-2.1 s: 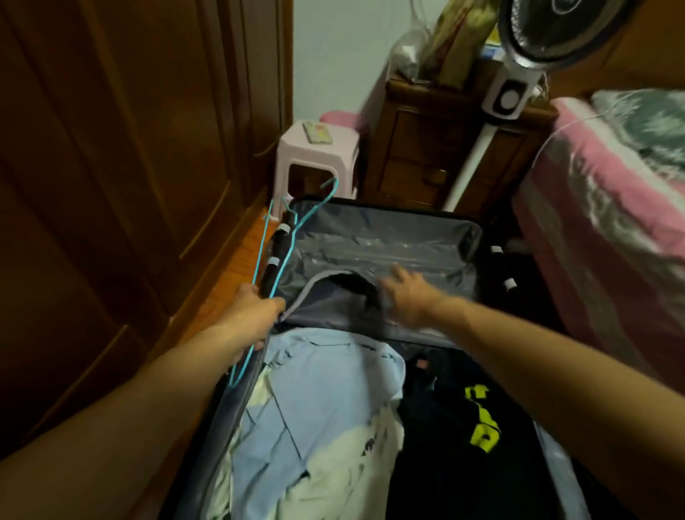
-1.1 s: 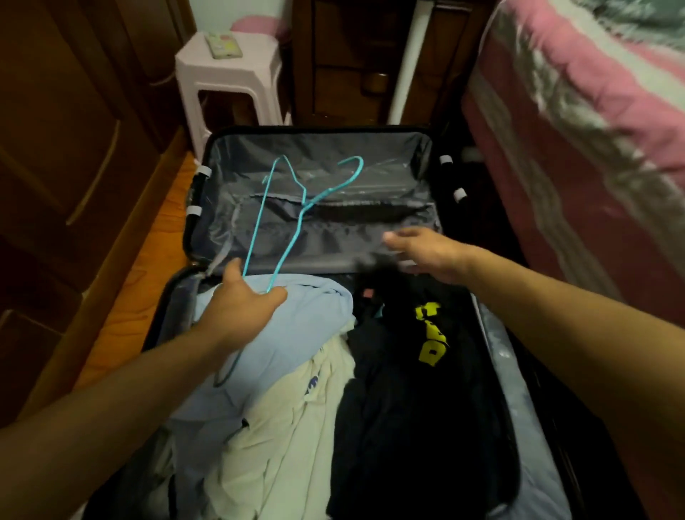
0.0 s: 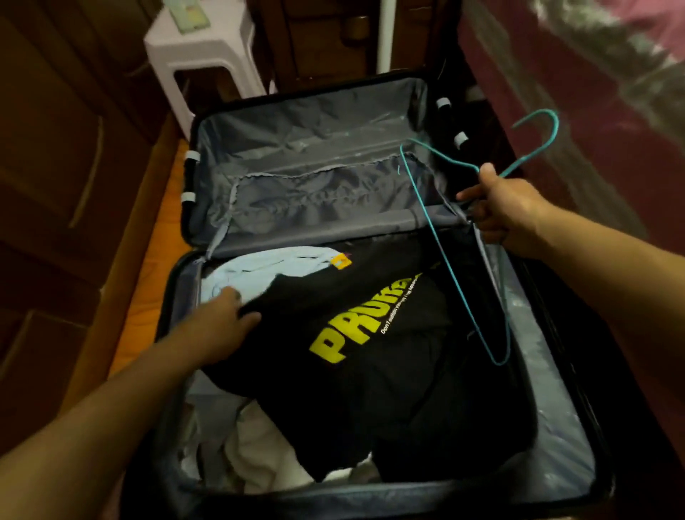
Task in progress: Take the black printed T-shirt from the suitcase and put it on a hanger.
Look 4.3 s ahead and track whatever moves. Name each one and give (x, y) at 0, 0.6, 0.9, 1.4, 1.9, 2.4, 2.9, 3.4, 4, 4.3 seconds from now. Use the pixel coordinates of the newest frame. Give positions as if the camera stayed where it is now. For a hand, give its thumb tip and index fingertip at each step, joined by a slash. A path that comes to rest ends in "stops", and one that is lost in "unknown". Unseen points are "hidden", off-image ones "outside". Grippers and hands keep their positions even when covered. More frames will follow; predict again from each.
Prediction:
light blue wire hanger: (466, 225) (400, 229) (463, 31) hidden hidden hidden hidden hidden hidden hidden
black PROHIBIT T-shirt: (375, 359) (333, 316) (261, 198) hidden hidden hidden hidden hidden hidden hidden
left hand: (253, 318)/(240, 308) (241, 288)/(244, 283) (136, 180)/(175, 163) unknown
right hand: (485, 161)/(461, 196) (377, 207)/(375, 225) (502, 45)/(474, 48) unknown

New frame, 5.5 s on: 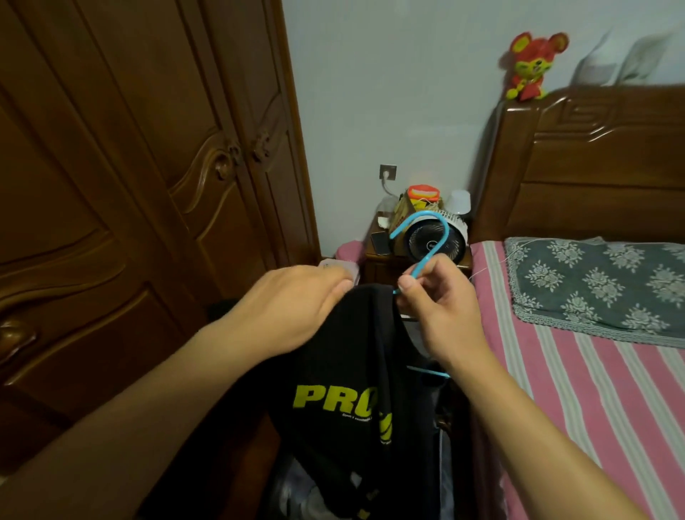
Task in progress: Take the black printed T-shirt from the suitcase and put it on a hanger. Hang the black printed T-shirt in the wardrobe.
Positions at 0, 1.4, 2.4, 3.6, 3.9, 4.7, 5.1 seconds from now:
light blue wire hanger: (407, 295) (306, 269) (347, 284) (229, 341) (159, 380) outside outside
black PROHIBIT T-shirt: (342, 402) (348, 391) (335, 405) (265, 454) (216, 513) outside outside
left hand: (350, 281)/(351, 289) (289, 265)/(292, 254) (332, 290)/(343, 273) (110, 395)/(136, 388) (7, 470)/(38, 453) outside outside
right hand: (400, 279)/(408, 285) (396, 286)/(394, 256) (361, 298)/(355, 303) (268, 335)/(262, 312) (283, 375)/(290, 373) (86, 395)/(96, 389) outside

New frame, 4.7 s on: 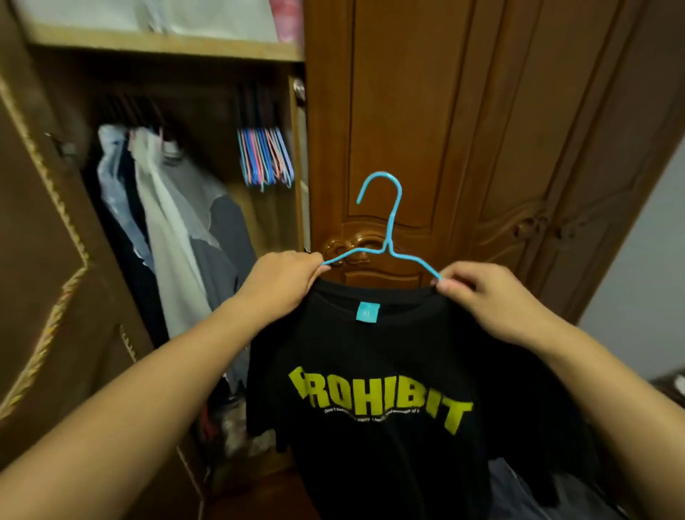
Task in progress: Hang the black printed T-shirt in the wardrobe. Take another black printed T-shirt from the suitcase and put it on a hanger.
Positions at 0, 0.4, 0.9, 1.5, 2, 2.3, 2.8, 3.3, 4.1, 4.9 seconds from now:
light blue wire hanger: (385, 255) (310, 239) (210, 139) (201, 114) (179, 129) hidden hidden hidden hidden hidden
black PROHIBIT T-shirt: (380, 413) (330, 372) (260, 267) (230, 226) (236, 249) (211, 233) (210, 230) (210, 230) (210, 230) hidden
light blue wire hanger: hidden hidden hidden hidden hidden hidden (237, 137) (230, 135) (229, 206) outside
left hand: (327, 264)/(314, 273) (282, 245)/(269, 229) (66, 117)/(43, 77) (63, 124)/(47, 112) (77, 129)/(51, 119) (85, 134)/(58, 121) (92, 141)/(66, 131) (92, 140)/(67, 133) (161, 193)/(166, 190) outside
right hand: (434, 286)/(434, 289) (370, 309)/(342, 280) (240, 196)/(223, 172) (209, 142)/(204, 133) (181, 177)/(177, 157) (160, 203)/(153, 166) (247, 155)/(243, 146) (247, 155)/(243, 153) (248, 250)/(249, 237) outside

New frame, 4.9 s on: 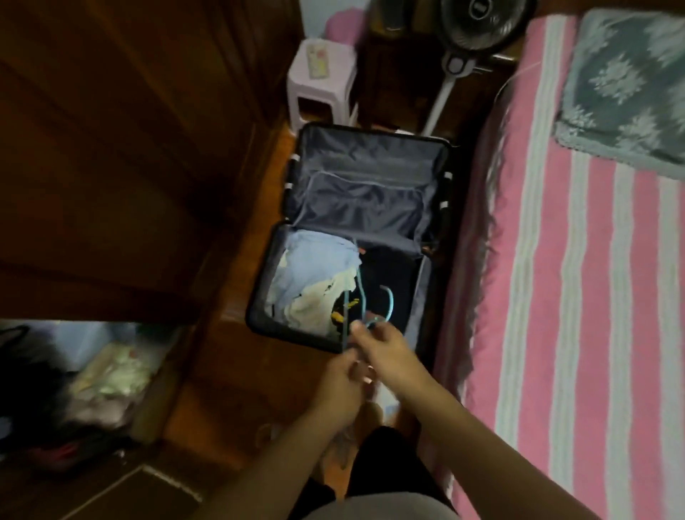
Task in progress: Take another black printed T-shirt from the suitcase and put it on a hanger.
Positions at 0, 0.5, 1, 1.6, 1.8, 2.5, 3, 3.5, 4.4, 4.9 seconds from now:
light blue wire hanger: (359, 311) (419, 319) (396, 328) (447, 319) (491, 321) (389, 306) (184, 180) (244, 285) (208, 115) (302, 276)
black GENUINE T-shirt: (380, 289) (380, 289) (371, 295) (371, 278) (368, 287) (204, 181) (38, 112) (80, 153) (252, 337) (231, 335)
left hand: (363, 366)/(380, 361) (355, 335)/(352, 338) (344, 317)/(341, 319) (347, 256)/(348, 257) (358, 229)/(346, 227) unknown
right hand: (352, 322)/(350, 327) (425, 320)/(419, 321) (405, 327)/(401, 327) (457, 316)/(454, 327) (481, 331)/(490, 332) (354, 296)/(364, 264) (133, 35)/outside (163, 165)/(159, 163) (199, 66)/(158, 41) (261, 269)/(277, 276)

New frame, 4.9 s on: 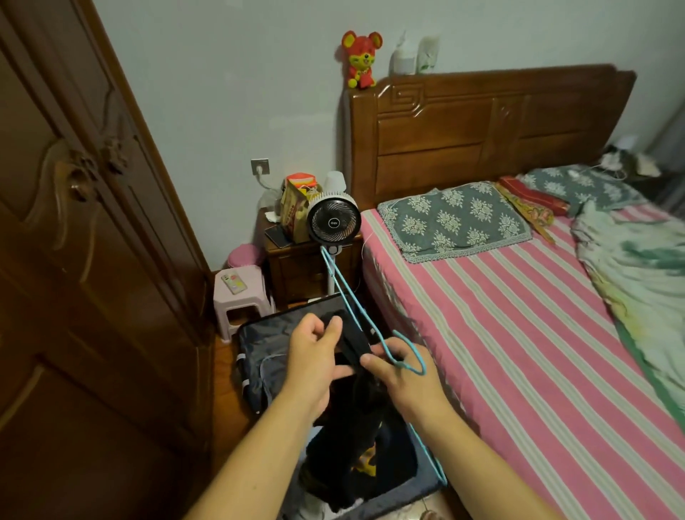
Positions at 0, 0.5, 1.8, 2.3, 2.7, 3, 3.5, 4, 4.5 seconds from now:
light blue wire hanger: (380, 348) (423, 272) (357, 360) (374, 332) (435, 316) (432, 313) (379, 300) (397, 319) (413, 293)
black GENUINE T-shirt: (351, 423) (369, 378) (281, 391) (330, 380) (329, 368) (304, 353) (298, 385) (314, 397) (322, 383)
left hand: (336, 319)/(328, 333) (326, 350)/(347, 352) (269, 314)/(278, 317) (320, 325)/(320, 303) (244, 249)/(259, 278) (245, 222)/(252, 245) (330, 289)/(328, 313) (341, 281)/(351, 283) (375, 281)/(357, 297)
right hand: (361, 358)/(369, 357) (415, 278)/(412, 272) (375, 342)/(379, 359) (371, 301)/(370, 312) (433, 281)/(435, 295) (437, 292)/(438, 293) (369, 263)/(377, 287) (389, 287)/(397, 305) (400, 256)/(402, 274)

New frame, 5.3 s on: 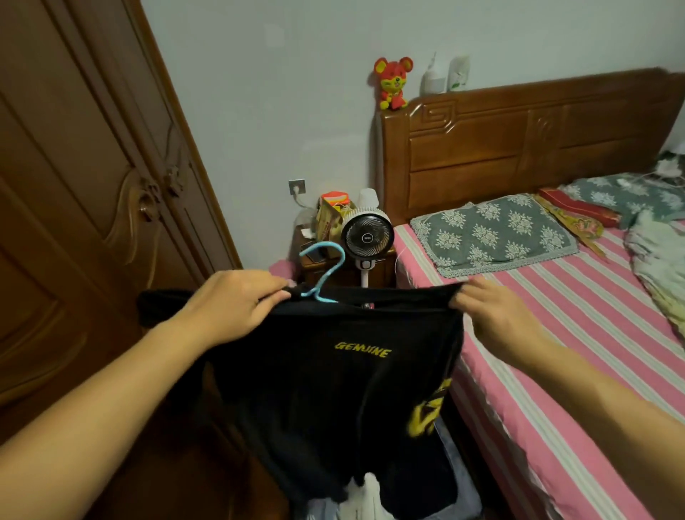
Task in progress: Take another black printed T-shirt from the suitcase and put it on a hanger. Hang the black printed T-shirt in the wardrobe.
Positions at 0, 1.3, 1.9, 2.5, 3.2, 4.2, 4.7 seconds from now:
light blue wire hanger: (319, 289) (438, 244) (488, 209) (471, 249) (386, 319) (236, 422) (223, 386)
black GENUINE T-shirt: (337, 381) (447, 360) (521, 344) (542, 379) (477, 462) outside outside
left hand: (287, 291)/(290, 287) (343, 299)/(360, 312) (408, 281)/(383, 252) (465, 295)/(452, 317) (396, 364)/(371, 338) outside outside
right hand: (473, 302)/(454, 305) (467, 236)/(457, 237) (522, 203)/(498, 210) (497, 240)/(472, 246) (439, 316)/(424, 315) (306, 367)/(310, 377) (268, 339)/(302, 337)

